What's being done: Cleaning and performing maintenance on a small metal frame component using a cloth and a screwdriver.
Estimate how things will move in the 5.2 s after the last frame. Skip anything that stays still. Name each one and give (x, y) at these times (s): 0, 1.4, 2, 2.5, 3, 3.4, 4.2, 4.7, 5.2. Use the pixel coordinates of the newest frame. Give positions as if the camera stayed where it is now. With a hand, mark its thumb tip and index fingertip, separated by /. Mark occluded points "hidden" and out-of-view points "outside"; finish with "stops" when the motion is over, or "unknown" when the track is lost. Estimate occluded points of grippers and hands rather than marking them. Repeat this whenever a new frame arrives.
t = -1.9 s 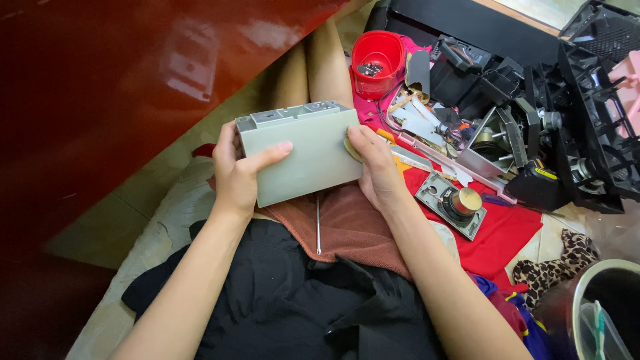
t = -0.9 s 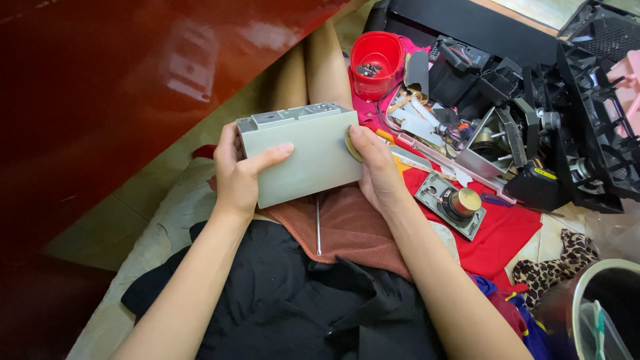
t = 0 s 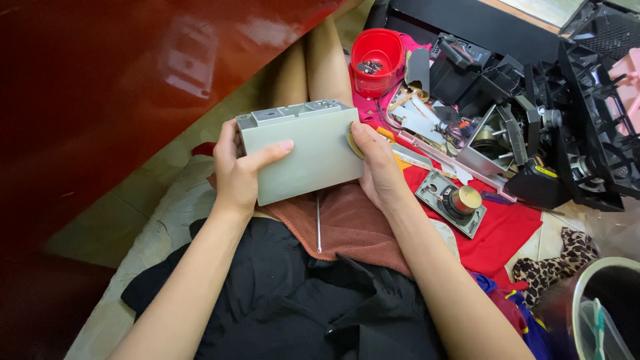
small yellowish cleaning pad: (353, 145) (352, 144) (352, 145) (352, 143) (349, 147) (345, 151) (349, 145) (343, 154) (345, 150)
right hand: (356, 123)/(343, 126) (356, 123)/(345, 126) (357, 124)/(346, 126) (357, 124)/(346, 126) (349, 127)/(342, 127) (342, 131)/(339, 125) (351, 127)/(343, 125) (337, 134)/(337, 125) (344, 130)/(339, 125)

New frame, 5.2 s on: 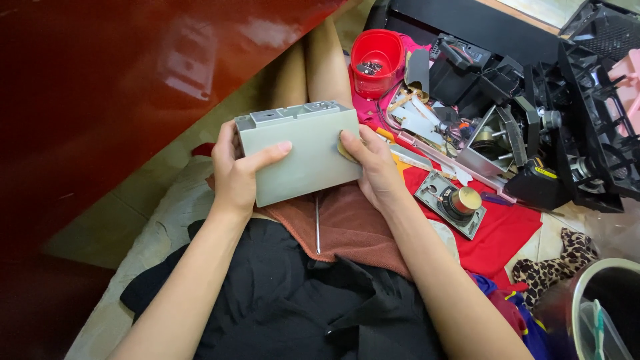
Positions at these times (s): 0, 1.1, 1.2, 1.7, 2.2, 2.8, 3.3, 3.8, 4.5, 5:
right hand: (343, 131)/(339, 126) (354, 126)/(344, 129) (355, 125)/(344, 130) (345, 131)/(339, 126) (346, 130)/(340, 128) (348, 128)/(340, 126) (348, 128)/(341, 127) (336, 138)/(338, 127) (334, 139)/(339, 127) (333, 142)/(338, 128)

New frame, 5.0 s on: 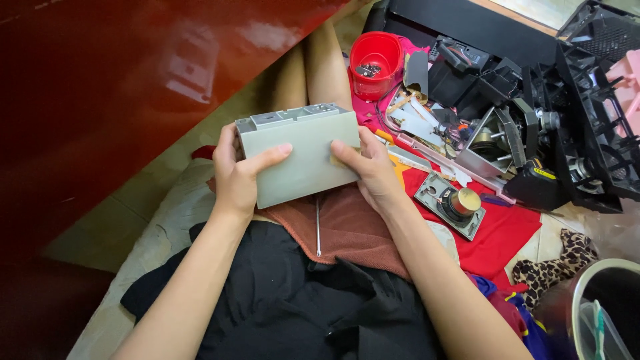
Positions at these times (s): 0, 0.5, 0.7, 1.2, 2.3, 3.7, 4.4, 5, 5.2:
small yellowish cleaning pad: (338, 160) (338, 160) (350, 150) (346, 152) (341, 159) (344, 155) (344, 153) (338, 162) (338, 160)
right hand: (332, 144)/(337, 130) (330, 143)/(337, 131) (351, 130)/(345, 130) (346, 133)/(341, 130) (334, 140)/(338, 130) (344, 134)/(341, 128) (344, 136)/(341, 129) (329, 149)/(339, 130) (331, 146)/(338, 130)

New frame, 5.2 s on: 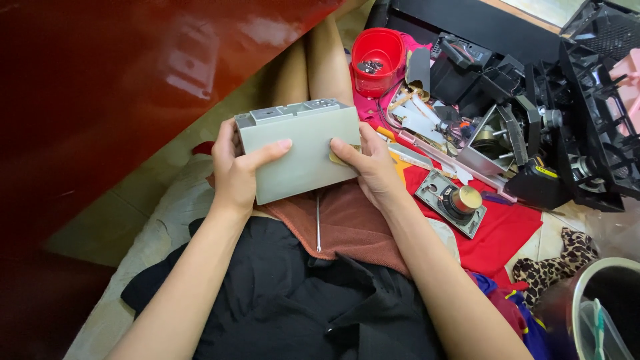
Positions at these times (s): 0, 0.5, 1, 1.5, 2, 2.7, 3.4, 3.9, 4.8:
small yellowish cleaning pad: (338, 157) (337, 157) (341, 154) (348, 147) (348, 147) (343, 152) (342, 154) (341, 155) (325, 178)
right hand: (331, 142)/(337, 126) (329, 143)/(337, 127) (332, 140)/(338, 125) (349, 127)/(342, 127) (351, 127)/(342, 129) (340, 131)/(339, 125) (336, 134)/(340, 125) (335, 136)/(340, 125) (307, 183)/(332, 131)

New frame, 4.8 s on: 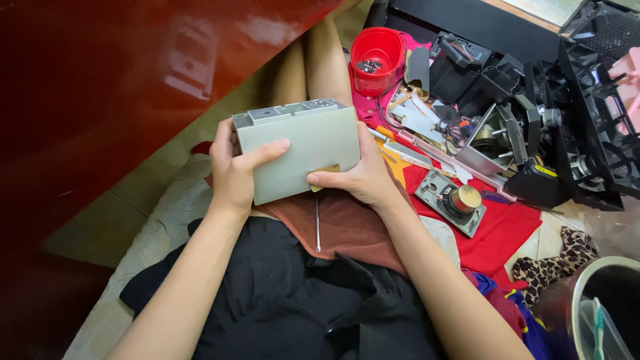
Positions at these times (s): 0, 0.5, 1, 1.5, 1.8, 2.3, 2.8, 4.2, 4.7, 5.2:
silver speaker housing: (298, 152) (297, 152) (298, 151) (298, 151) (297, 152) (297, 152) (298, 154) (323, 153) (333, 158) (327, 159)
small yellowish cleaning pad: (323, 177) (324, 169) (327, 164) (328, 163) (328, 163) (334, 154) (339, 149) (330, 137) (352, 142) (352, 140)
left hand: (294, 143)/(259, 118) (295, 141)/(259, 116) (294, 141)/(259, 114) (295, 142)/(259, 116) (293, 143)/(259, 116) (294, 144)/(260, 116) (296, 143)/(260, 116) (334, 190)/(286, 140) (340, 199)/(301, 142) (334, 197)/(293, 144)
right hand: (305, 182)/(331, 129) (311, 169)/(334, 128) (313, 161)/(334, 126) (315, 160)/(335, 127) (314, 160)/(334, 127) (329, 137)/(336, 126) (342, 128)/(337, 126) (310, 122)/(332, 95) (336, 139)/(350, 126) (340, 139)/(351, 121)

